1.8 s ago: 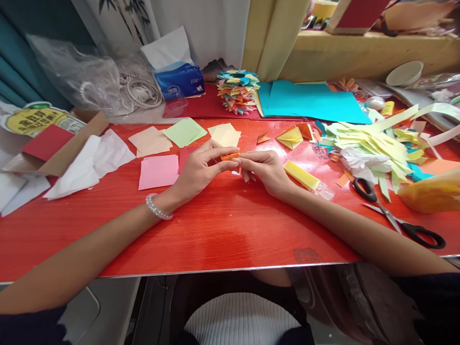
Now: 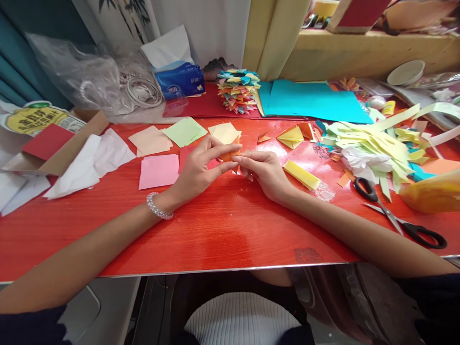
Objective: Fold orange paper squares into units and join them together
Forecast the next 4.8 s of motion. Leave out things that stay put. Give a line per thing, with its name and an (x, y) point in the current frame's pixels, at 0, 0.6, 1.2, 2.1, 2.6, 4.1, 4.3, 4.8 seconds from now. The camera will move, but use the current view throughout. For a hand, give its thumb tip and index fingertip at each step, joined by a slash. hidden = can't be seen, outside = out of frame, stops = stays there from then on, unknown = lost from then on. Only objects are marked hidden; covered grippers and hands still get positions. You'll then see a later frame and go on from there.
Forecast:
folded orange paper unit: (231, 155) (233, 155) (230, 160) (231, 164) (230, 159) hidden hidden (275, 132)
left hand: (235, 165)/(243, 148) (232, 161)/(240, 149) (232, 154)/(234, 154) (236, 165)/(226, 170) (237, 159)/(230, 166) (238, 164)/(224, 170) (237, 163)/(224, 173) (225, 146)/(227, 151)
right hand: (235, 157)/(236, 170) (236, 160)/(237, 172) (230, 167)/(227, 164) (227, 172)/(234, 181) (228, 169)/(235, 178) (227, 176)/(233, 185) (227, 177)/(231, 186) (275, 127)/(270, 132)

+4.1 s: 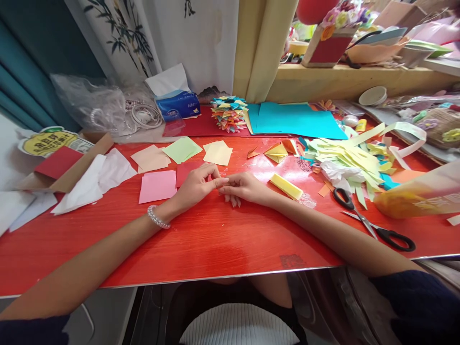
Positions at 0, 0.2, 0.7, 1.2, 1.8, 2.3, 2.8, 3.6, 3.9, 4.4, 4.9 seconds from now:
folded orange paper piece: (290, 147) (290, 147) hidden hidden (287, 148) (247, 150) (229, 169) (229, 174) stops
left hand: (228, 179)/(216, 185) (227, 179)/(215, 187) (217, 164)/(219, 167) (218, 166)/(221, 171) (220, 167)/(222, 172) (224, 170)/(220, 159) (223, 172)/(225, 168) (221, 177)/(231, 171) (223, 176)/(231, 171) (226, 175)/(222, 171) (225, 174)/(219, 170)
right hand: (219, 190)/(225, 198) (218, 191)/(223, 198) (261, 146)/(257, 150) (279, 145)/(280, 140) (281, 149)/(283, 148) (254, 146)/(259, 150) (231, 174)/(229, 182) (233, 173)/(231, 171) (233, 172)/(230, 173) (231, 174)/(228, 171) (228, 176)/(231, 182)

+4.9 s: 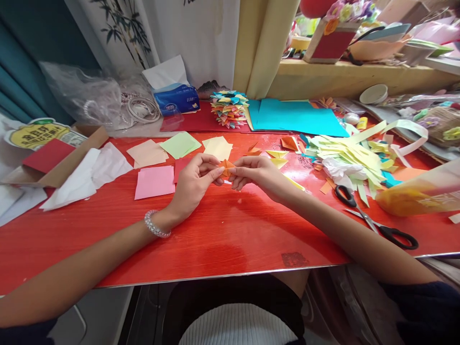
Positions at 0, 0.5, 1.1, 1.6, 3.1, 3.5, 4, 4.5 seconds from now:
folded orange paper piece: (227, 169) (227, 168) (225, 165) (221, 177) (221, 169) (227, 168) (225, 164) (225, 182)
left hand: (225, 169)/(219, 165) (228, 173)/(223, 181) (233, 175)/(225, 176) (225, 167)/(219, 168) (227, 171)/(227, 170) (224, 164)/(229, 162) (222, 169)/(225, 156) (228, 172)/(225, 170)
right hand: (229, 171)/(231, 177) (228, 170)/(234, 177) (230, 168)/(230, 178) (220, 183)/(222, 193) (224, 178)/(227, 169) (228, 176)/(227, 181) (227, 174)/(225, 159) (225, 179)/(224, 186)

